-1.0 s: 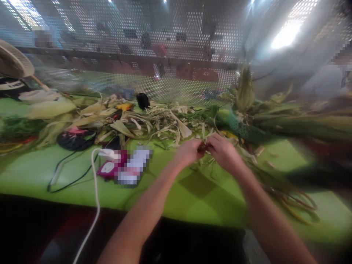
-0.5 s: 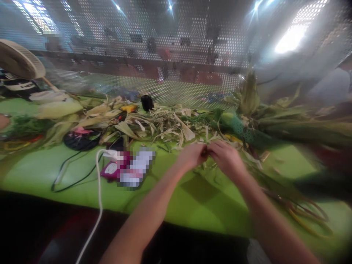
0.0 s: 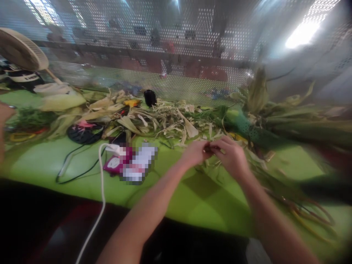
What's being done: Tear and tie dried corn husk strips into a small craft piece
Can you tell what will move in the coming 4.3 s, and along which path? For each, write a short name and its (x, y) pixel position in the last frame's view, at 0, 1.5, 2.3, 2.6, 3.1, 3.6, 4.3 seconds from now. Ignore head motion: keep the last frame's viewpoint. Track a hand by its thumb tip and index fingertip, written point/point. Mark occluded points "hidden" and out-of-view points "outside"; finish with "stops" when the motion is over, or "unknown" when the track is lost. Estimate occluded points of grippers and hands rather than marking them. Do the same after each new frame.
knotted corn husk strip craft piece: (210, 153) (209, 152) (207, 148) (210, 147) (207, 150) (207, 148) (209, 145)
left hand: (211, 153)/(210, 153) (212, 152)/(209, 152) (213, 139)/(206, 142) (213, 140)/(206, 143) (211, 139)/(206, 141) (211, 138)/(204, 143) (209, 136)/(201, 143)
right hand: (213, 147)/(209, 148) (213, 146)/(209, 145) (210, 143)/(210, 144) (213, 143)/(214, 146) (206, 146)/(206, 148) (208, 146)/(211, 149) (216, 142)/(217, 147)

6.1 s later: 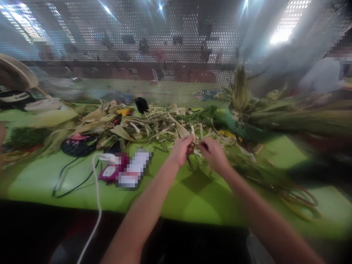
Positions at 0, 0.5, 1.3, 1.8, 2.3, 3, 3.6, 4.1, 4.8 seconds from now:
knotted corn husk strip craft piece: (196, 147) (200, 146) (204, 149) (200, 151) (205, 151) (206, 147) (199, 146) stops
left hand: (196, 133)/(194, 141) (200, 140)/(196, 143) (208, 149)/(206, 149) (205, 153)/(199, 154) (212, 154)/(208, 153) (206, 142)/(203, 147) (201, 138)/(198, 142) (199, 137)/(194, 141) (201, 139)/(196, 145)
right hand: (199, 145)/(201, 148) (202, 142)/(203, 145) (205, 139)/(210, 143) (201, 145)/(202, 146) (204, 141)/(206, 143) (209, 136)/(212, 139) (202, 142)/(202, 144) (201, 142)/(204, 144) (204, 141)/(206, 144)

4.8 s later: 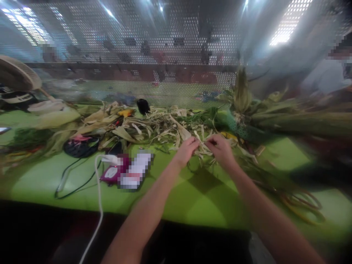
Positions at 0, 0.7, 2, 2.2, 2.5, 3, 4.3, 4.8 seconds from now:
left hand: (202, 140)/(198, 146) (212, 151)/(209, 153) (205, 144)/(202, 142) (204, 143)/(201, 141) (201, 140)/(198, 141) (205, 144)/(204, 143) (204, 140)/(202, 141) (201, 139)/(202, 140)
right hand: (206, 142)/(208, 145) (206, 142)/(210, 143) (206, 140)/(208, 142) (206, 140)/(208, 142) (210, 138)/(206, 136) (206, 143)/(207, 143) (208, 140)/(211, 140) (209, 140)/(211, 139)

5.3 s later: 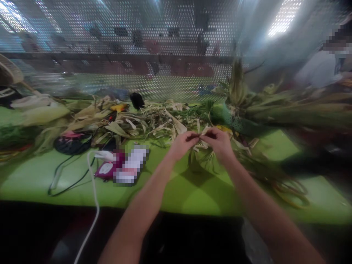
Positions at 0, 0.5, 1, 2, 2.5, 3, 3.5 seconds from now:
knotted corn husk strip craft piece: (200, 142) (197, 140) (194, 141) (192, 142) (191, 144) (191, 144) (193, 144)
left hand: (201, 139)/(201, 138) (195, 133)/(193, 135) (192, 132)/(190, 135) (190, 131)/(188, 134) (188, 129)/(186, 131) (189, 129)/(187, 132) (193, 133)/(190, 135)
right hand: (200, 136)/(205, 137) (199, 134)/(201, 138) (194, 141)/(195, 141) (196, 144)/(195, 145) (192, 146)/(194, 145) (194, 149)/(193, 149) (197, 142)/(195, 142)

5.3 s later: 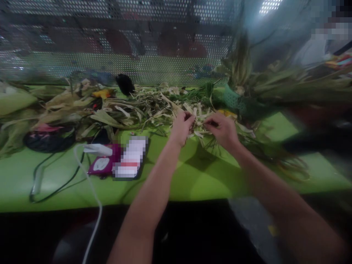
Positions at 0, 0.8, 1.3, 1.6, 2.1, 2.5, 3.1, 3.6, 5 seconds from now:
knotted corn husk strip craft piece: (199, 125) (197, 128) (196, 128) (196, 128) (200, 126) (204, 125) (204, 128) (205, 126) (206, 125)
right hand: (205, 124)/(205, 125) (203, 127)/(201, 128) (198, 131)/(199, 131) (200, 126)/(200, 131) (204, 127)/(207, 124) (206, 122)/(208, 118) (207, 123)/(207, 122) (209, 119)/(211, 120) (206, 119)/(209, 120)

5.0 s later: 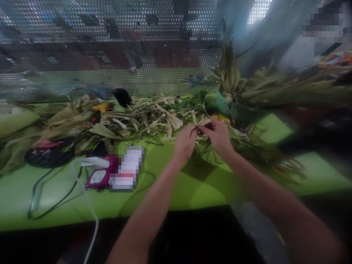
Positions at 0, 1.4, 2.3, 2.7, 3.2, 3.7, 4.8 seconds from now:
knotted corn husk strip craft piece: (199, 132) (195, 131) (193, 133) (190, 132) (198, 131) (198, 134) (191, 148)
left hand: (196, 129)/(199, 133) (192, 124)/(191, 125) (191, 125)/(190, 129) (189, 122)/(187, 125) (196, 127)/(196, 130) (197, 132)/(197, 133) (198, 143)/(197, 142)
right hand: (198, 127)/(201, 127) (198, 127)/(201, 127) (193, 135)/(192, 137) (190, 136)/(191, 137) (200, 126)/(201, 127) (197, 128)/(200, 128) (204, 129)/(205, 128)

